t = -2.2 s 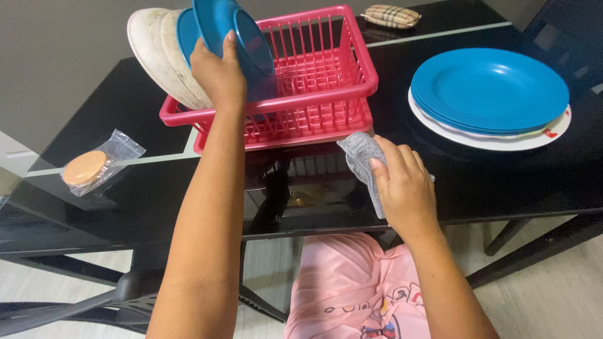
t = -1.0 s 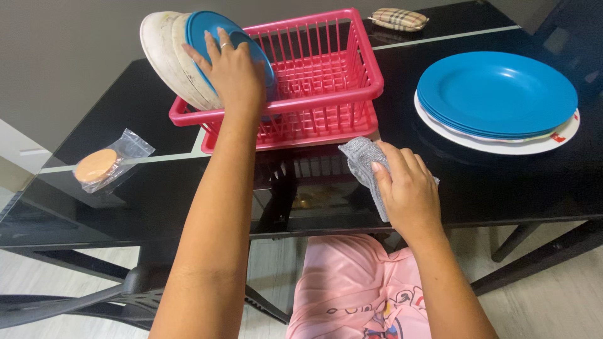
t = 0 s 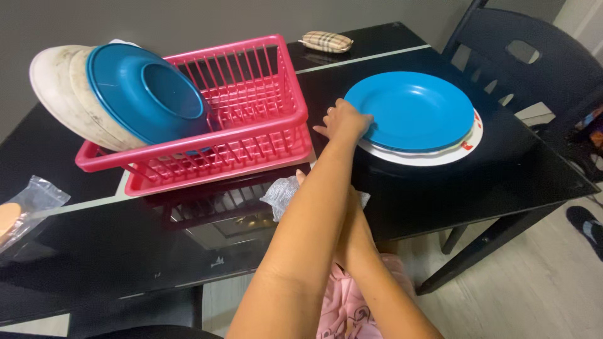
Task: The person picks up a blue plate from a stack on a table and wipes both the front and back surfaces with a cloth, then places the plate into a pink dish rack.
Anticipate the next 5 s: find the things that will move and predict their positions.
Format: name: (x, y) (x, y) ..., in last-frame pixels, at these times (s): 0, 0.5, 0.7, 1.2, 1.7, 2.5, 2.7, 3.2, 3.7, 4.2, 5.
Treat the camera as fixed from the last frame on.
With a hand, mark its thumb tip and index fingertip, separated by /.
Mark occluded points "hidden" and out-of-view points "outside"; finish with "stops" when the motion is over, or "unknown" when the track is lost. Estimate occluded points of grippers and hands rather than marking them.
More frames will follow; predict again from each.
blue plastic plate: (409, 108) (414, 100) (445, 94) (341, 241) (369, 286) (370, 284) (368, 293) (368, 294) (347, 283) (301, 237) (345, 259)
grey cloth: (287, 196) (285, 204) (294, 196) (501, 218) (342, 232) (304, 240) (357, 206) (348, 205) (368, 190) (303, 262) (312, 233)
left hand: (372, 122)/(341, 107) (366, 87)/(352, 75) (348, 82)/(357, 73) (243, 247)/(269, 221) (287, 284)/(315, 267) (296, 293)/(315, 274) (295, 301)/(316, 288) (313, 295)/(322, 274) (292, 281)/(304, 262) (219, 264)/(248, 240) (255, 270)/(277, 245)
right hand: (307, 209)/(303, 184) (301, 209)/(301, 186) (312, 206)/(314, 195) (486, 240)/(543, 223) (326, 251)/(345, 211) (304, 260)/(299, 224) (352, 213)/(370, 182) (350, 187)/(368, 182) (362, 185)/(385, 177) (292, 309)/(287, 257) (301, 260)/(310, 213)

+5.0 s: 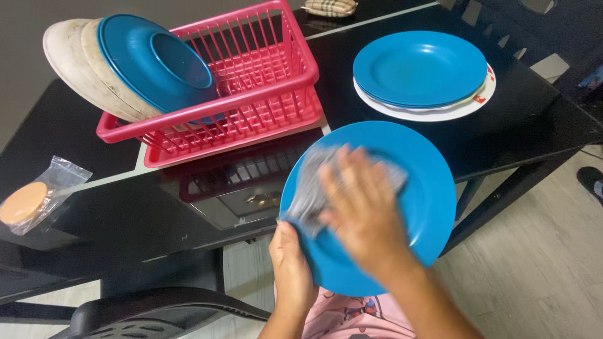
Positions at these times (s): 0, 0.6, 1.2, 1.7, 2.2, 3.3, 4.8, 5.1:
blue plastic plate: (367, 207) (369, 210) (354, 205) (396, 229) (393, 220) (384, 218) (320, 186) (327, 193)
grey cloth: (334, 185) (344, 176) (419, 174) (381, 177) (338, 199) (330, 200) (309, 240) (384, 188)
left hand: (280, 223)/(299, 203) (288, 229)/(307, 210) (278, 248)/(282, 217) (314, 219)/(336, 210) (316, 231)/(331, 212) (305, 229)/(326, 230) (235, 224)/(263, 208) (239, 242)/(266, 220)
right hand: (325, 211)/(332, 164) (340, 196)/(344, 149) (412, 185)/(446, 149) (379, 196)/(366, 165) (351, 220)/(346, 179) (338, 219)/(341, 175) (314, 258)/(306, 220) (373, 200)/(402, 167)

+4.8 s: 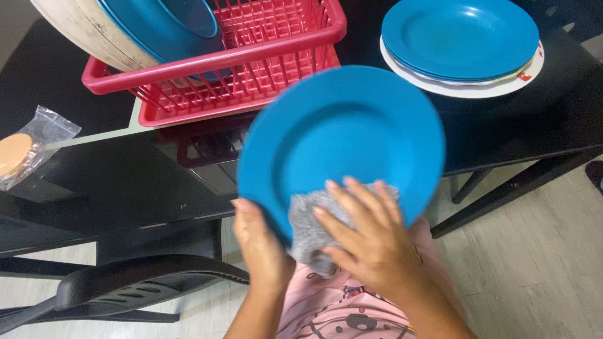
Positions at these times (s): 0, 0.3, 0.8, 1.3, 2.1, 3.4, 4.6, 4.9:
blue plastic plate: (341, 165) (349, 173) (387, 210) (416, 210) (366, 174) (393, 208) (396, 203) (406, 209)
grey cloth: (325, 224) (419, 175) (433, 157) (356, 178) (390, 209) (499, 204) (382, 194) (365, 194)
left hand: (243, 200)/(274, 184) (247, 221)/(276, 197) (306, 208)/(329, 201) (325, 229)/(347, 218) (269, 224)/(295, 190) (305, 231)/(334, 215) (309, 235)/(339, 225) (313, 241)/(342, 225)
right hand: (328, 243)/(324, 203) (403, 187)/(445, 152) (436, 181)/(440, 140) (368, 200)/(373, 160) (389, 226)/(381, 205) (527, 213)/(533, 187) (348, 223)/(388, 162) (339, 222)/(363, 159)

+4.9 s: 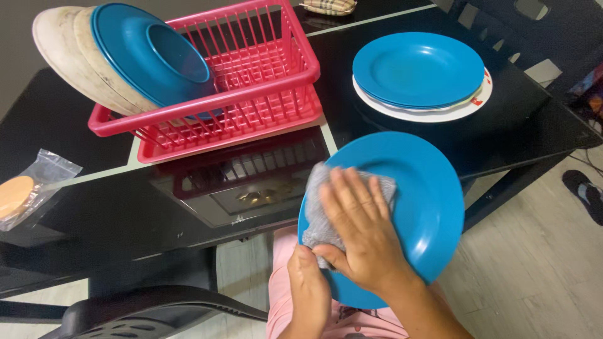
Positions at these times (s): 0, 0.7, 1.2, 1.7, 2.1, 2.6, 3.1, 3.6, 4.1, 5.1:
blue plastic plate: (381, 219) (356, 208) (343, 199) (376, 215) (370, 215) (343, 202) (376, 223) (334, 200) (352, 195) (333, 187)
grey cloth: (341, 207) (325, 218) (332, 214) (340, 177) (332, 188) (329, 217) (370, 163) (405, 181) (380, 184) (400, 181)
left hand: (302, 254)/(328, 239) (276, 239)/(305, 227) (263, 233)/(297, 219) (292, 235)/(320, 241) (291, 240)/(322, 244) (263, 232)/(298, 218) (289, 243)/(309, 254) (248, 239)/(279, 215) (271, 230)/(297, 231) (244, 244)/(276, 223)
right hand: (322, 234)/(336, 177) (320, 239)/(305, 202) (319, 244)/(307, 209) (324, 205)/(313, 165) (320, 213)/(305, 179) (305, 276)/(297, 235) (347, 194)/(339, 165) (404, 192)/(411, 153) (341, 192)/(337, 161) (389, 194)/(404, 171)

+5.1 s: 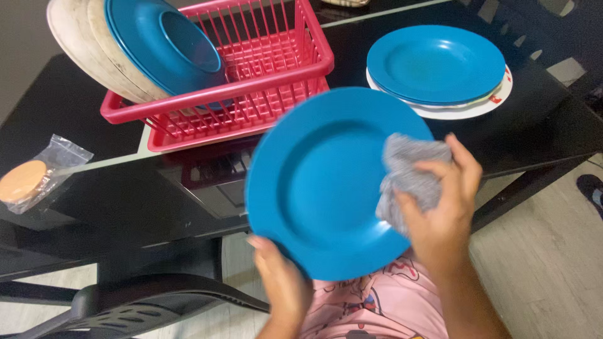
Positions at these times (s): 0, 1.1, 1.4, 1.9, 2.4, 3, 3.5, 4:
blue plastic plate: (342, 184) (384, 216) (382, 217) (357, 200) (352, 197) (381, 213) (373, 209) (334, 192)
grey cloth: (411, 179) (361, 164) (375, 149) (383, 174) (407, 168) (346, 181) (360, 170) (389, 188)
left hand: (251, 237)/(283, 218) (295, 218)/(320, 194) (294, 219)/(322, 196) (269, 213)/(289, 192) (254, 210)/(275, 190) (297, 217)/(319, 195) (282, 220)/(309, 196) (245, 219)/(272, 193)
right hand: (399, 192)/(415, 168) (360, 178)/(353, 147) (360, 172)/(364, 133) (363, 195)/(367, 156) (388, 190)/(388, 153) (341, 196)/(328, 163) (336, 198)/(320, 164) (371, 213)/(363, 176)

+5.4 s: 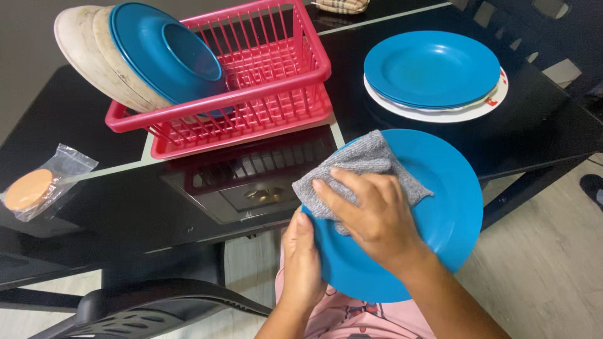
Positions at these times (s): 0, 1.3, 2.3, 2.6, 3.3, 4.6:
blue plastic plate: (392, 216) (370, 194) (401, 196) (379, 198) (359, 192) (353, 179)
grey cloth: (358, 177) (469, 190) (523, 176) (377, 188) (349, 196) (354, 167)
left hand: (300, 216)/(326, 197) (258, 204)/(282, 183) (356, 273)/(362, 257) (296, 241)/(334, 229) (273, 212)/(321, 214) (272, 214)/(319, 199)
right hand: (343, 206)/(320, 183) (471, 187)/(466, 170) (578, 201)/(540, 156) (338, 250)/(340, 195) (327, 248)/(325, 202) (311, 208)/(316, 163)

